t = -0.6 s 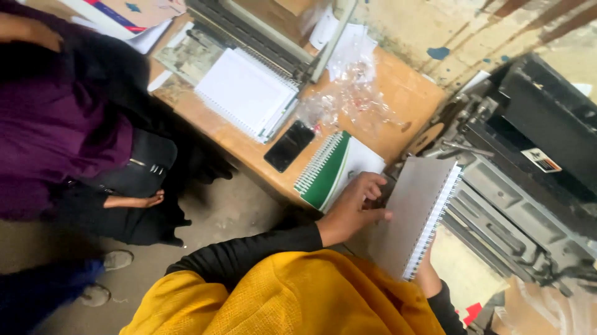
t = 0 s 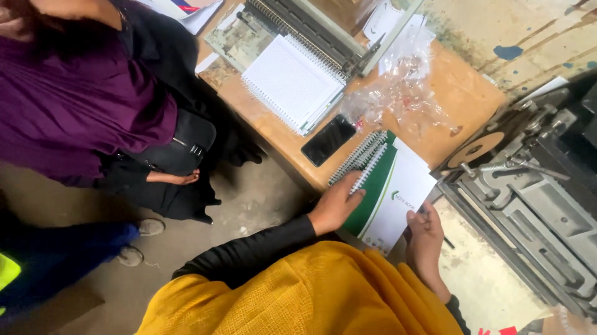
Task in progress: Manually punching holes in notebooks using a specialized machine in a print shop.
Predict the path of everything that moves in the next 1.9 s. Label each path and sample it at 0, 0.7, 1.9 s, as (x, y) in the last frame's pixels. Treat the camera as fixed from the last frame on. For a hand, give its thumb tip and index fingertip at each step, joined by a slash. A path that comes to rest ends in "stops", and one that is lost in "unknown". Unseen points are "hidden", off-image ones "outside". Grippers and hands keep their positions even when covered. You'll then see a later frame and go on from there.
green and white spiral notebook: (385, 195) (390, 183) (404, 183)
left hand: (363, 191)/(363, 175) (373, 178)/(363, 163) (393, 187)/(386, 162)
right hand: (411, 212)/(421, 198) (394, 214)/(412, 204) (427, 214)/(434, 194)

